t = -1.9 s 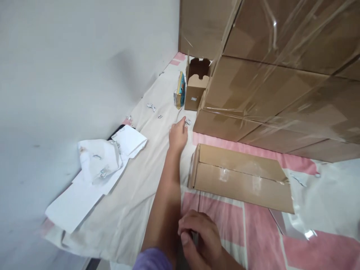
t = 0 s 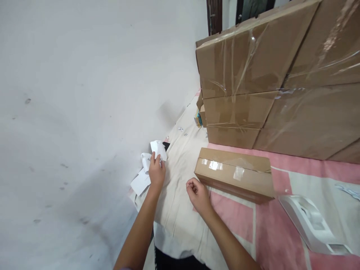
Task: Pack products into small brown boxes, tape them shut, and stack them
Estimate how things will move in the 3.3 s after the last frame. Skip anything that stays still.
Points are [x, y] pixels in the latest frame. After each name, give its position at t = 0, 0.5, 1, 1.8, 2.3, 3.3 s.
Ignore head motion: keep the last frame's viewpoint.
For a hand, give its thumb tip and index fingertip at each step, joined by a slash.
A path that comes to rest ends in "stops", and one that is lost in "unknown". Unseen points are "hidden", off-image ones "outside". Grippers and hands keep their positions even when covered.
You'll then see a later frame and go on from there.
white label sheet: [158, 150] [182, 190] [181, 190] [184, 187] [177, 187] [167, 163]
left hand: [162, 161]/[161, 154] [162, 195]/[167, 185] [173, 182]/[174, 182] [153, 173]/[153, 174] [168, 179]/[160, 174] [164, 197]/[173, 196]
right hand: [187, 186]/[188, 189] [190, 182]/[186, 178] [183, 186]/[181, 188] [190, 182]/[190, 187] [185, 188]/[188, 171] [181, 194]/[180, 199]

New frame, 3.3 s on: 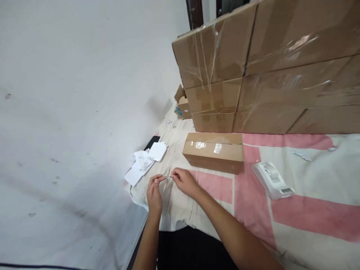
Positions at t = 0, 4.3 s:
small taped brown box: [214, 151] [276, 149]
right hand: [172, 175]/[172, 179] [290, 198]/outside

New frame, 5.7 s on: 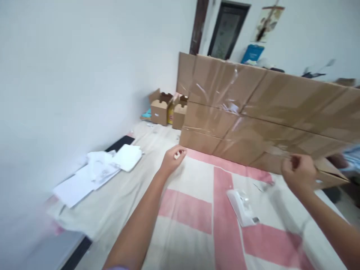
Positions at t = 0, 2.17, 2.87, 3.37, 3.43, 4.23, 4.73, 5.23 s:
small brown box with notched flaps: [161, 108] [194, 223] [216, 243] [226, 242] [227, 248] [208, 241] [198, 187] [194, 182]
blue and yellow snack packet: [146, 116] [146, 116] [160, 174] [227, 254] [232, 258] hidden hidden hidden
left hand: [183, 153]/[183, 154] [182, 184]/[180, 179] [151, 184]/[147, 176] [206, 251]/[201, 242] [201, 243]/[200, 229] outside/[218, 241] [193, 196]/[203, 184] [266, 250]/[275, 220]
right hand: [284, 157]/[284, 155] outside outside outside/[289, 258] outside/[286, 258] [273, 242]/[264, 237] [259, 205]/[250, 215] unknown

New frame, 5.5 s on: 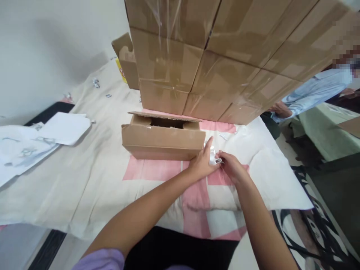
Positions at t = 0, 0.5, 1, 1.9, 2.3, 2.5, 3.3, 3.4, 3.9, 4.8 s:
right hand: [218, 152]/[218, 158] [220, 155]/[226, 164] [220, 168]/[228, 178] [217, 167]/[225, 174] [217, 166]/[224, 174] [219, 166]/[224, 174] [217, 166]/[222, 171] [217, 167]/[222, 171] [215, 165]/[221, 171] [216, 167]/[219, 172]

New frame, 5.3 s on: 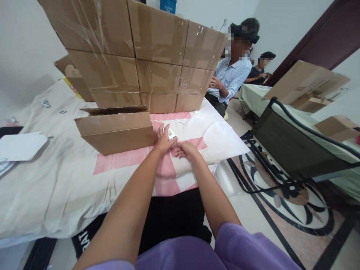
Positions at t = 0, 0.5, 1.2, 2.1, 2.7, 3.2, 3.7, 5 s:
small brown box with notched flaps: [117, 131] [117, 131] [117, 131] [117, 131] [117, 131] [117, 131] [117, 131] [123, 115]
strip of clear tape: hidden hidden hidden [180, 145] [179, 144] [175, 141] [160, 145] [122, 98]
left hand: [176, 139]/[170, 125] [176, 139]/[171, 125] [176, 138]/[171, 125] [178, 141]/[173, 126] [181, 143]/[180, 140] [177, 141]/[176, 144] [151, 150]/[154, 152] [125, 94]/[117, 105]
right hand: [175, 143]/[175, 147] [174, 141]/[173, 145] [176, 145]/[179, 142] [182, 146]/[187, 151] [179, 147]/[184, 151] [175, 142]/[179, 149] [168, 135]/[177, 132] unknown

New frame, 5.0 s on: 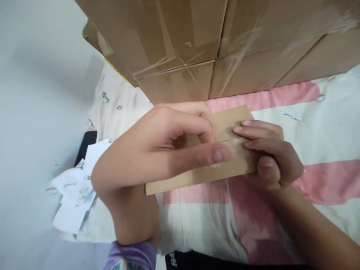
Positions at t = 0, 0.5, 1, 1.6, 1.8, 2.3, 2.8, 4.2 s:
strip of clear tape: [222, 144] [217, 146] [200, 148] [206, 157] [218, 149] [216, 147] [213, 142] [211, 142]
left hand: [247, 137]/[204, 161] [223, 147]/[204, 158] unknown

